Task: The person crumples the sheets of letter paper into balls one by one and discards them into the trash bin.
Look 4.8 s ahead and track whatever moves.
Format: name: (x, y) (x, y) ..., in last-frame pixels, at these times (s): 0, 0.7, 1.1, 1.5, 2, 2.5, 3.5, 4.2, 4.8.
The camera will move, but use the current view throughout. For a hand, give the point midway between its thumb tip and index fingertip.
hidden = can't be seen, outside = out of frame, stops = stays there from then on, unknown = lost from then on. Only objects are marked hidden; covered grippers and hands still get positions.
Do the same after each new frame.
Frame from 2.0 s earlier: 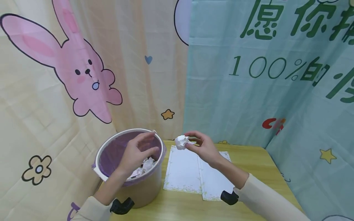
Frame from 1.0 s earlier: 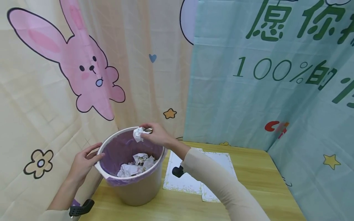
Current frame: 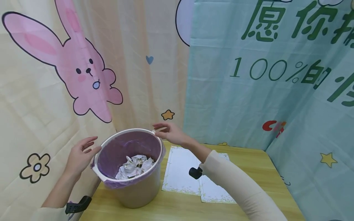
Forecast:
white letter paper with floral border: (214, 186) (214, 186) (214, 186) (214, 186) (214, 186) (214, 186) (224, 176) (222, 166) (224, 170)
left hand: (98, 141) (142, 120) (170, 121) (192, 129) (197, 153) (198, 172) (204, 184) (200, 176) (191, 172)
right hand: (153, 130) (195, 127) (213, 129) (227, 136) (235, 155) (237, 170) (236, 187) (236, 180) (232, 169)

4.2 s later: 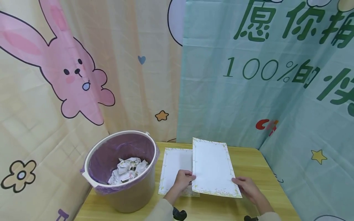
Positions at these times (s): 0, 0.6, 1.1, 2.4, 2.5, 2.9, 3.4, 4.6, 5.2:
white letter paper with floral border: (213, 168) (209, 170) (201, 174) (200, 177) (199, 176) (201, 178) (179, 171) (190, 173) (208, 169)
left hand: (194, 177) (186, 174) (180, 174) (195, 181) (196, 180) (193, 181) (174, 173) (187, 181) (182, 175)
right hand: (231, 180) (227, 169) (217, 173) (195, 179) (195, 176) (195, 177) (199, 184) (192, 186) (211, 178)

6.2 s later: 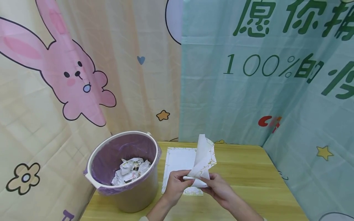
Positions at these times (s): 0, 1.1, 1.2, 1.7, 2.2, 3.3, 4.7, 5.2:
white letter paper with floral border: (202, 166) (197, 170) (197, 170) (199, 170) (205, 161) (199, 166) (190, 175) (199, 173)
left hand: (195, 177) (194, 186) (193, 185) (194, 182) (183, 170) (196, 173) (191, 184) (188, 171)
right hand: (197, 178) (202, 179) (202, 180) (199, 179) (207, 171) (199, 177) (189, 189) (201, 185)

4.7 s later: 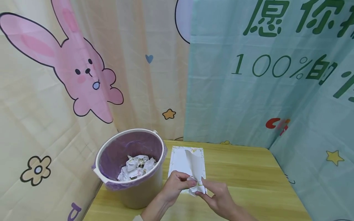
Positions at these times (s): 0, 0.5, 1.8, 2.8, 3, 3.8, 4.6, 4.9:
white letter paper with floral border: (196, 175) (204, 173) (205, 172) (203, 179) (203, 179) stops
left hand: (196, 183) (193, 170) (202, 182) (197, 186) (197, 184) (197, 181) (200, 183) (200, 181)
right hand: (194, 189) (207, 185) (204, 176) (205, 180) (205, 180) (203, 180) (204, 181) (206, 179)

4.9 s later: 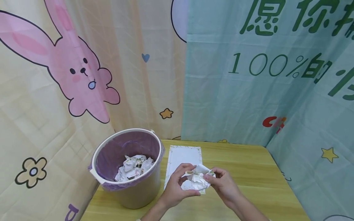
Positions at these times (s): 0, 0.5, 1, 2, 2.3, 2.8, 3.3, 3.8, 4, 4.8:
left hand: (198, 180) (198, 181) (195, 180) (195, 181) (197, 184) (196, 183) (196, 188) (195, 181) (192, 177) (196, 181)
right hand: (204, 178) (203, 179) (199, 181) (199, 181) (201, 178) (200, 179) (200, 183) (199, 185) (200, 182) (198, 182)

